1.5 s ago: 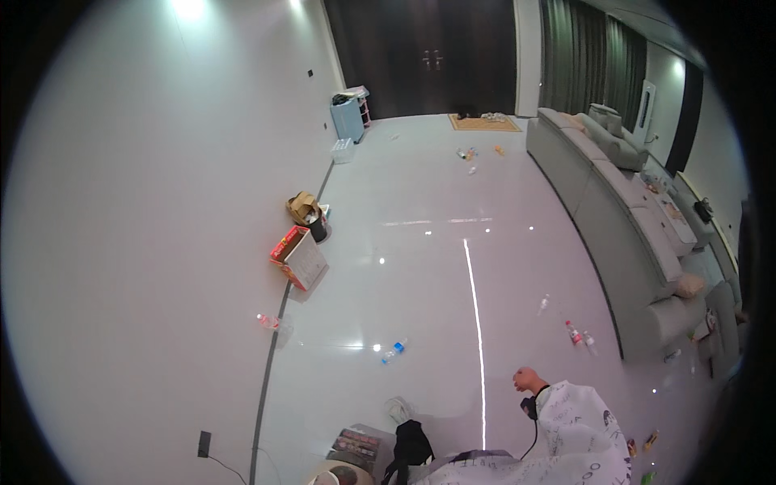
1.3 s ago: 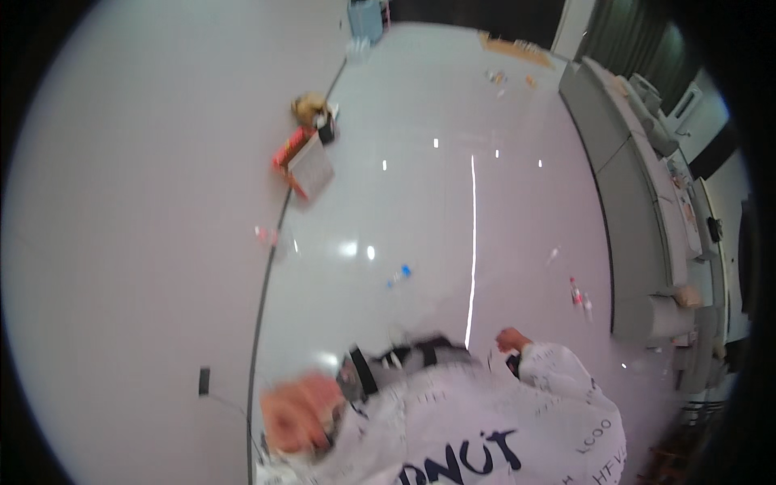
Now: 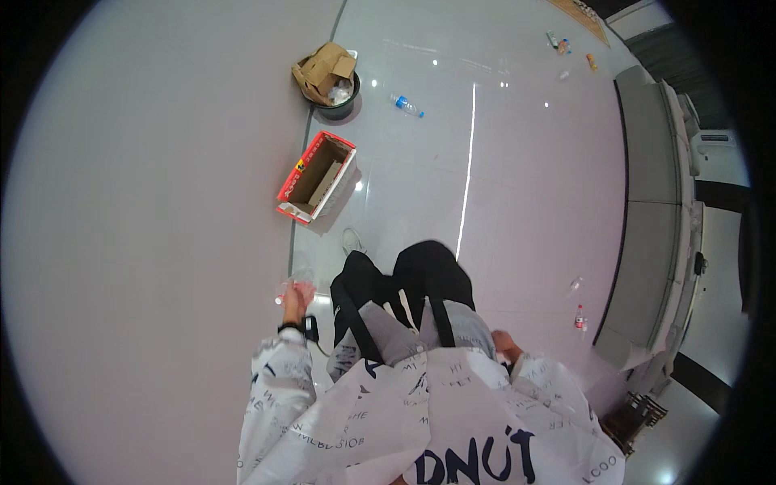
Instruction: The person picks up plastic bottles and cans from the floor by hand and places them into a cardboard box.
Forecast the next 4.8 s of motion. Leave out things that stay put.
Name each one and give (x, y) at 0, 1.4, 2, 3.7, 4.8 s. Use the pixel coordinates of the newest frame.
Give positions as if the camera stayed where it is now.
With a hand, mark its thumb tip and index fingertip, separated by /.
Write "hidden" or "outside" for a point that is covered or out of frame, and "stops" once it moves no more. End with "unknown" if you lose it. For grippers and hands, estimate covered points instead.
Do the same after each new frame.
red cardboard box: (316, 177) (324, 157) (461, 79) (495, 17) (449, 24)
blue-label water bottle: (407, 107) (411, 102) (499, 62) (495, 32) hidden
left hand: (289, 293)/(302, 296) (322, 214)/(314, 221) (444, 134)/(439, 136) (482, 26)/(477, 26) (466, 23)/(459, 20)
right hand: (483, 335)/(484, 334) (404, 148)/(407, 144) (508, 89)/(510, 87) (516, 124)/(514, 126) (460, 82)/(463, 85)

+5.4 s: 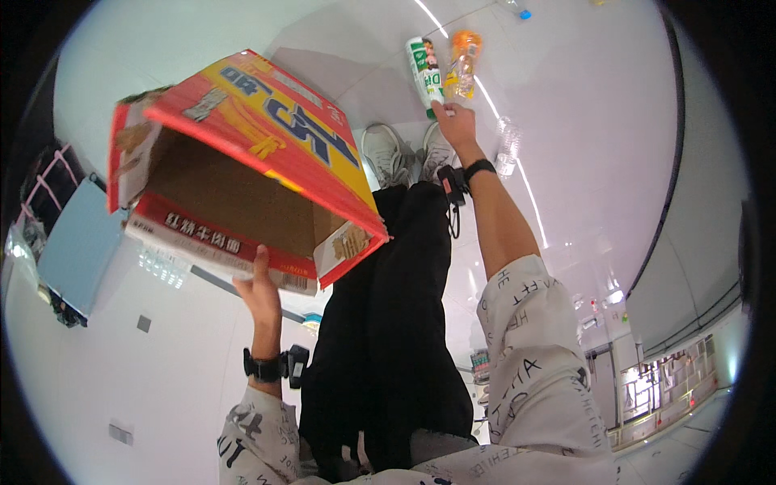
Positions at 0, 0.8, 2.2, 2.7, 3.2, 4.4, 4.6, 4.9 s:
red cardboard box: (242, 170) (272, 155) (294, 177) (267, 194) (253, 194) (219, 169) (164, 129) (241, 111)
green and white drink bottle: (426, 75) (246, 229) (357, 191) (325, 188) hidden hidden hidden hidden
orange drink bottle: (461, 67) (240, 154) hidden hidden hidden hidden hidden hidden
clear white-label bottle: (508, 145) (508, 145) (508, 145) (519, 159) (216, 291) hidden hidden hidden
blue-label water bottle: (515, 7) (515, 7) (515, 7) (515, 7) (515, 7) (515, 7) (336, 13) outside
left hand: (262, 251)/(259, 245) (271, 224)/(264, 209) (301, 262)/(307, 280) (287, 258)/(285, 258) (272, 263)/(266, 252) (231, 210)/(229, 214) (178, 173)/(177, 178) (234, 153)/(233, 157)
right hand: (433, 106)/(446, 109) (340, 261)/(352, 226) (528, 182)/(526, 180) (500, 175)/(523, 175) (286, 348)/(255, 295) (416, 46)/(421, 25) (364, 36)/(368, 12) (434, 6)/outside

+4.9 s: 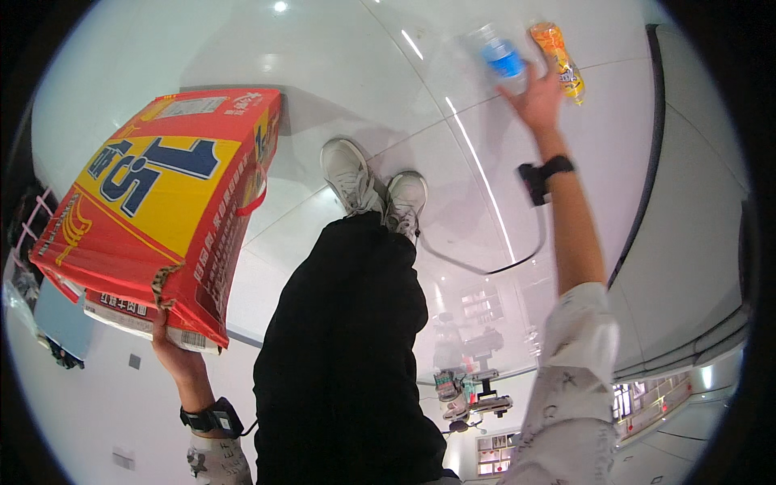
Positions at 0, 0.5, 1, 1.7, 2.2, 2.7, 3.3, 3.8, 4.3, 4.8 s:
red cardboard box: (164, 212) (59, 275) hidden hidden hidden (78, 357) (137, 323) (122, 330) (79, 316) (61, 316)
blue-label water bottle: hidden hidden hidden hidden hidden (68, 355) (91, 335) (111, 320) hidden hidden
green and white drink bottle: hidden hidden hidden hidden hidden (73, 359) (95, 338) (114, 324) (87, 323) (72, 325)
clear white-label bottle: hidden hidden hidden hidden hidden (78, 357) (101, 337) (120, 323) hidden hidden
blue-label water bottle: (500, 57) hidden hidden hidden hidden (69, 376) (94, 350) (117, 330) (79, 364) (60, 372)
orange drink bottle: (558, 61) (527, 6) hidden hidden (46, 369) (73, 347) hidden hidden hidden hidden
clear bottle with red and white label: (114, 184) (114, 184) (114, 184) (114, 184) (114, 184) (114, 184) (130, 198) (92, 232) (87, 288) (69, 247)
left hand: (159, 310)/(159, 290) (81, 358)/(84, 340) unknown
right hand: (496, 84)/(518, 54) (438, 49)/outside unknown

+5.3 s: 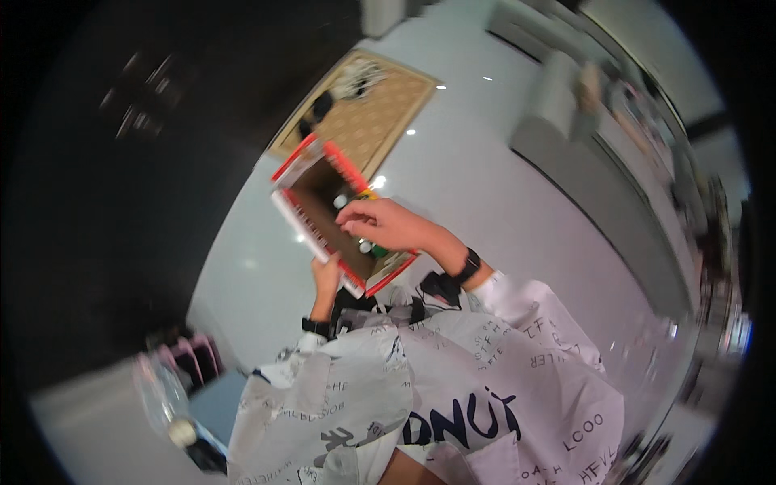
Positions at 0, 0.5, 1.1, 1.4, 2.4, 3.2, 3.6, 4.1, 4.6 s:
red cardboard box: (339, 216) (312, 135) (414, 121) (491, 158) (609, 245) (639, 279) (641, 282) stops
blue-label water bottle: hidden hidden hidden (495, 201) (598, 272) (627, 292) (629, 293) stops
green and white drink bottle: hidden hidden hidden (484, 198) (594, 264) (628, 285) (632, 290) stops
orange drink bottle: hidden hidden (430, 145) (498, 185) (604, 264) hidden hidden hidden (636, 294)
clear white-label bottle: hidden hidden hidden (481, 189) (597, 255) (631, 280) (636, 286) stops
blue-label water bottle: hidden hidden (414, 142) (487, 174) (603, 251) (635, 281) (639, 288) stops
orange drink bottle: hidden hidden (426, 129) (499, 170) (610, 255) hidden hidden hidden hidden
clear bottle with red and white label: hidden hidden (398, 126) (481, 158) (602, 239) (634, 276) (641, 282) (645, 283) (645, 289)
clear white-label bottle: hidden hidden hidden (619, 334) (619, 334) (619, 334) (619, 334) (601, 341) (611, 329)
left hand: (337, 255)/(337, 254) (343, 174)/(342, 173) (402, 138)/(399, 138) (473, 161)/(471, 158) (600, 236)/(599, 233) (635, 269)/(633, 267) (638, 275)/(636, 273) (648, 272)/(648, 267) (648, 277)/(646, 274)
right hand: (353, 233)/(347, 220) (595, 144)/(621, 109) (605, 173)/(610, 168) (449, 360)/(450, 362) (548, 364)/(544, 363) (557, 351)/(553, 352) (580, 323)/(575, 326) (576, 333)/(575, 340) (596, 317)/(594, 324)

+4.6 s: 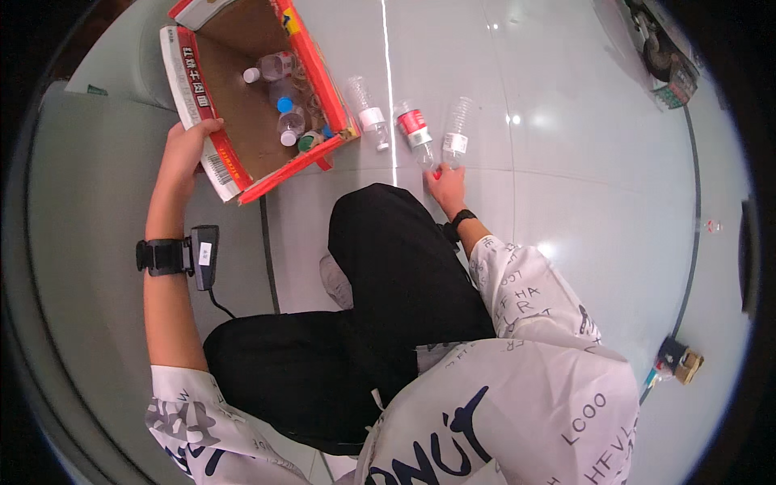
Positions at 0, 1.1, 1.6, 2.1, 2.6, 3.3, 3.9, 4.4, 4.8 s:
red cardboard box: (261, 95) (252, 115) (262, 112) (258, 120) (251, 120) (251, 124) (258, 115) (252, 120) (264, 115)
clear white-label bottle: (457, 133) (419, 112) (431, 112) (424, 116) (425, 115) (424, 107) (479, 140) (387, 82) (429, 87)
red-label bottle with red cap: (417, 136) (401, 96) (399, 96) (386, 86) (385, 87) (391, 85) (438, 118) (365, 96) (385, 107)
clear white-label bottle: (369, 113) (369, 113) (371, 93) (359, 88) (357, 87) (365, 90) (401, 135) (410, 144) (417, 152)
left hand: (216, 120)/(213, 119) (211, 127)/(207, 122) (220, 123)/(221, 122) (216, 135)/(212, 133) (212, 133)/(212, 132) (212, 140)/(212, 138) (217, 133)/(218, 132) (213, 134)/(213, 133) (222, 133)/(221, 133)
right hand: (426, 173)/(441, 169) (378, 134)/(395, 136) (381, 131)/(384, 138) (370, 130)/(377, 137) (364, 124)/(365, 125) (376, 121)/(380, 127) (429, 160)/(431, 164) (382, 137)/(392, 127) (416, 141)/(423, 128)

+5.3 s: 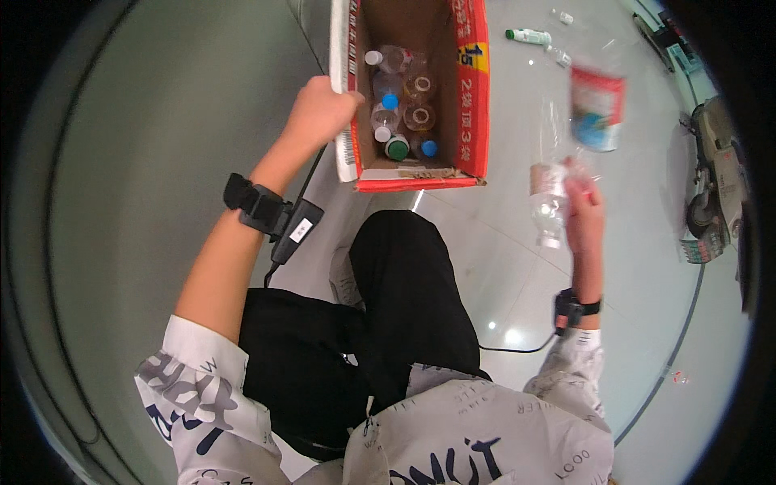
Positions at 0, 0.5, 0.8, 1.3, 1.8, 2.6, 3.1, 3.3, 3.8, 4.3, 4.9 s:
red cardboard box: (410, 91) (425, 68) (439, 91) (452, 58) (378, 30) (376, 32) (374, 27) (386, 19) (429, 16) (425, 30) (376, 79)
clear white-label bottle: (587, 176) (437, 93) hidden hidden hidden hidden hidden hidden hidden hidden hidden
red-label bottle with red cap: (595, 112) (417, 49) (429, 77) (464, 44) hidden hidden hidden hidden (420, 3) hidden hidden
clear white-label bottle: (549, 182) (421, 110) (419, 131) (458, 75) (396, 40) (386, 24) (381, 15) (378, 12) (433, 15) hidden hidden
clear white-label bottle: (561, 57) (561, 57) (561, 57) (561, 57) (561, 57) (546, 68) (514, 40) (511, 37) hidden outside hidden
green and white drink bottle: (529, 36) (529, 36) (529, 36) (529, 36) (529, 36) (529, 36) (508, 39) (507, 37) outside outside hidden
clear white-label bottle: (565, 18) (565, 18) (565, 18) (565, 18) (565, 18) (565, 18) (565, 18) (565, 18) (565, 18) (565, 18) (534, 54)
left hand: (357, 96)/(347, 99) (376, 94)/(367, 99) (386, 116)/(380, 118) (420, 96)/(407, 106) (362, 43)/(351, 50) (362, 17)/(340, 32) (365, 20)/(350, 31) (379, 14)/(367, 24) (442, 31)/(440, 40) (441, 45)/(441, 57) (379, 76)/(363, 98)
right hand: (567, 183)/(567, 164) (463, 104)/(464, 86) (541, 283)/(531, 268) outside (594, 296)/(589, 300) (552, 133)/(549, 119) (521, 109)/(506, 98) (525, 112)/(514, 100) outside (466, 0)/outside (554, 55)/(550, 49)

